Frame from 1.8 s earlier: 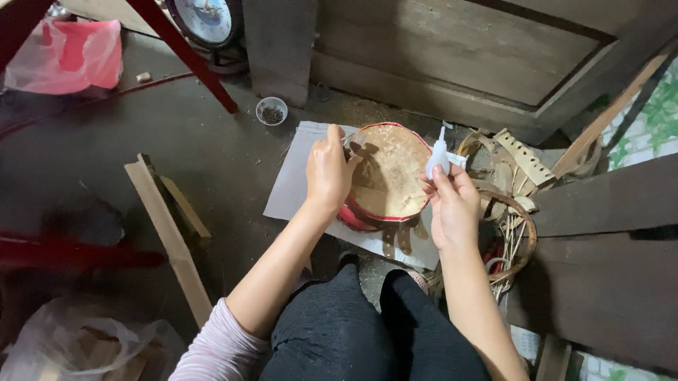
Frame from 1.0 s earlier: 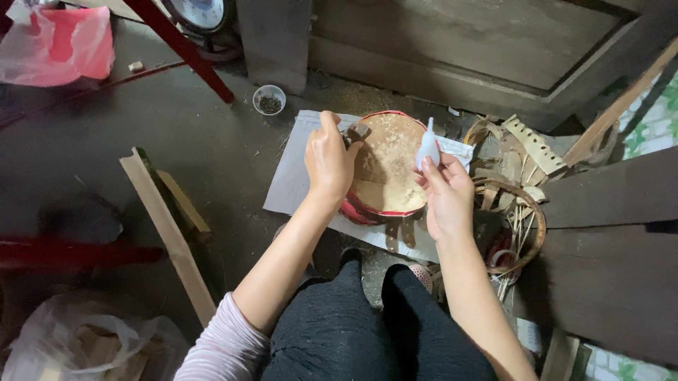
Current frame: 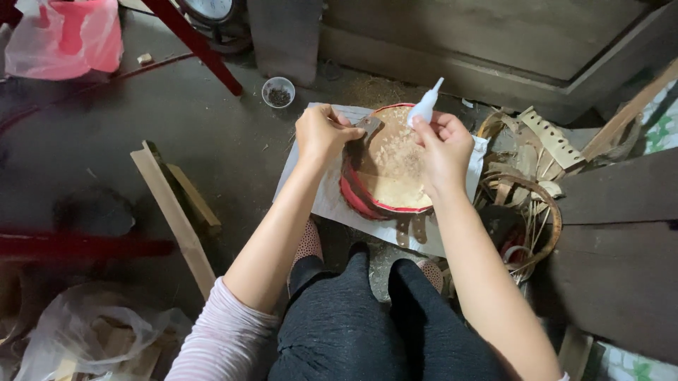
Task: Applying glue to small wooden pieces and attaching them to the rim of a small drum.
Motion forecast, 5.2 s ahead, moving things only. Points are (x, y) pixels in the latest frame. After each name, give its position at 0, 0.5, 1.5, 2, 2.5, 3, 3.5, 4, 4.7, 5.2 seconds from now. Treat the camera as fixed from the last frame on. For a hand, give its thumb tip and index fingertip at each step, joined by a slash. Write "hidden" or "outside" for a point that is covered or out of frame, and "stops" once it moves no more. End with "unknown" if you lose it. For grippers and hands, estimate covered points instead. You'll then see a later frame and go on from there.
small white glue bottle: (423, 108) (413, 116) (444, 156) (441, 156) stops
left hand: (359, 136)/(344, 130) (358, 134)/(348, 126) (353, 159)/(367, 126) (354, 156)/(369, 122) (355, 156)/(369, 122) (356, 155)/(370, 122) (354, 156)/(370, 121) (355, 154)/(371, 124) stops
right hand: (415, 119)/(425, 114) (403, 126)/(416, 123) (436, 163)/(447, 160) (431, 162)/(443, 160) (431, 162)/(443, 159) (429, 164)/(439, 160) stops

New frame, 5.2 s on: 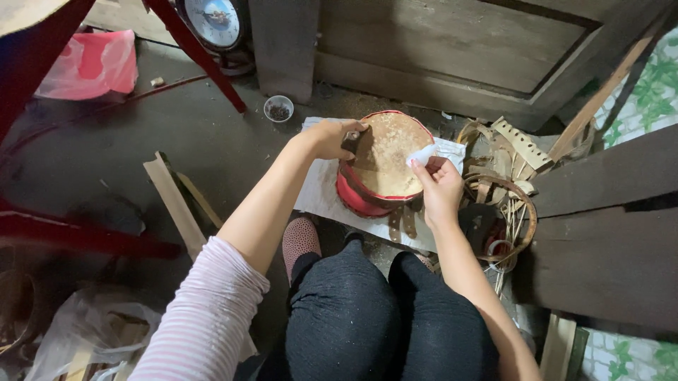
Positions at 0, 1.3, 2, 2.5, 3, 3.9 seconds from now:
small white glue bottle: (421, 156) (422, 150) (477, 172) (501, 268) (526, 325) (486, 300)
left hand: (352, 156)/(362, 130) (353, 153)/(363, 123) (355, 153)/(364, 124) (352, 152)/(365, 124) (339, 227)/(332, 221) (344, 245)/(347, 239)
right hand: (411, 161)/(421, 159) (413, 155)/(424, 153) (461, 177)/(473, 173) (493, 276)/(498, 272) (517, 319)/(524, 333) (475, 298)/(482, 308)

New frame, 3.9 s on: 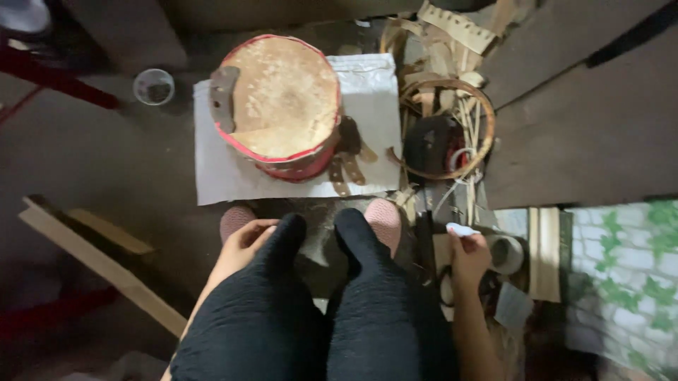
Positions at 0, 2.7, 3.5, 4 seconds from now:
small white glue bottle: (461, 230) (496, 211) stops
curved brown wooden piece with holes: hidden (366, 159) (418, 118) (287, 185)
left hand: (278, 233)/(282, 224) (117, 301)/(28, 268) (182, 230)/(177, 204) (268, 192)/(265, 190)
right hand: (449, 231)/(460, 238) (370, 158)/(380, 159) (419, 153)/(423, 141) (310, 186)/(305, 169)

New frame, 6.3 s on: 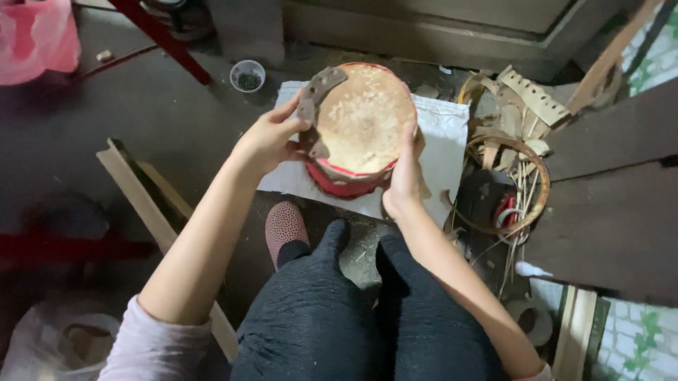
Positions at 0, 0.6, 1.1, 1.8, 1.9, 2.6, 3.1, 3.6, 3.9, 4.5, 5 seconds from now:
small white glue bottle: (530, 270) (530, 270) (533, 271) (533, 280) (524, 270) (384, 111) (346, 96) (347, 101) (346, 106) (394, 156) (396, 163)
curved brown wooden piece with holes: (308, 129) (309, 129) (308, 130) (304, 136) (301, 135) (307, 142) (306, 141) (306, 139) (278, 137) (308, 137) (317, 137)
left hand: (313, 121)/(303, 88) (307, 131)/(315, 95) (305, 131)/(316, 98) (297, 131)/(286, 136) (294, 131)/(286, 139) (295, 133)/(291, 143) (296, 133)/(292, 144) (292, 132)/(292, 144) (269, 133)/(272, 141) (297, 155)/(296, 160) (309, 157)/(309, 162)
right hand: (412, 118)/(418, 118) (477, 261)/(484, 256) (527, 262)/(519, 280) (527, 272)/(530, 286) (516, 262)/(525, 275) (379, 124)/(389, 116) (347, 106)/(353, 100) (352, 105)/(353, 97) (352, 109)/(352, 102) (406, 162)/(405, 142) (404, 168)/(407, 151)

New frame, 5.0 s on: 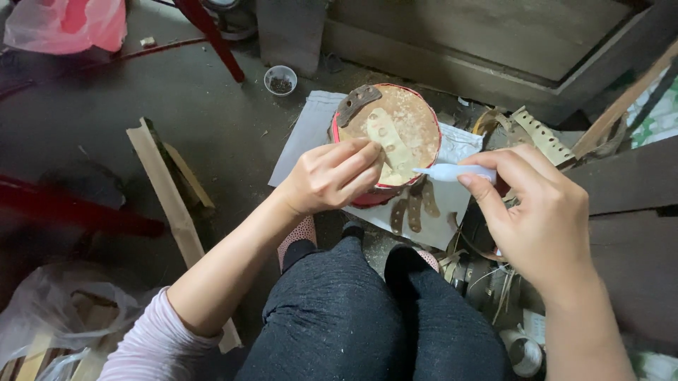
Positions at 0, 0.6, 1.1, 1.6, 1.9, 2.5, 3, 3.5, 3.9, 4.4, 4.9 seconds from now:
small white glue bottle: (459, 173) (456, 175) (474, 150) (441, 139) (440, 142) (439, 148) (469, 119) (428, 117) (421, 117) (421, 117) (409, 114)
curved brown wooden piece with holes: (389, 141) (390, 144) (401, 157) (412, 171) (409, 171) (408, 173) (359, 108) (348, 141) stops
left hand: (378, 158)/(378, 163) (379, 160)/(377, 165) (389, 174)/(382, 176) (399, 186)/(393, 189) (397, 185)/(389, 190) (396, 186)/(388, 191) (349, 119)/(345, 117) (333, 138)/(330, 141) stops
right hand: (465, 178)/(470, 163) (464, 178)/(468, 165) (480, 158)/(485, 144) (449, 142)/(454, 136) (446, 143)/(452, 138) (444, 150)/(448, 141) (476, 128)/(476, 124) (432, 125)/(433, 128) (422, 125)/(425, 127) (415, 126)/(422, 125) (402, 123)/(410, 122)

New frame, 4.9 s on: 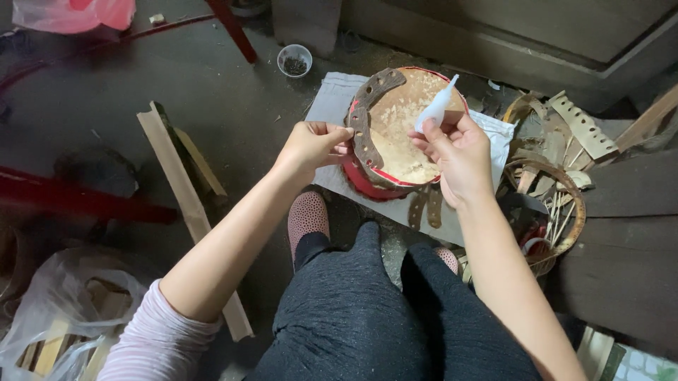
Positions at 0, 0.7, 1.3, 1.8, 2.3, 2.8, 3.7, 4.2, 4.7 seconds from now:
small white glue bottle: (435, 108) (447, 101) (386, 147) (388, 148) (425, 139) (421, 144) (426, 150) (402, 186) (400, 184)
left hand: (351, 133)/(346, 138) (353, 132)/(348, 138) (349, 137)/(346, 140) (349, 136)/(357, 116) (364, 155)/(356, 121) (365, 160)/(356, 123) (367, 154)/(356, 119) (364, 147)/(357, 119) (364, 145)/(355, 123)
right hand: (427, 118)/(436, 116) (434, 115)/(449, 108) (381, 159)/(392, 154) (381, 163)/(390, 159) (408, 152)/(416, 147) (405, 156)/(415, 149) (415, 166)/(432, 157) (408, 199)/(415, 196) (405, 195)/(413, 194)

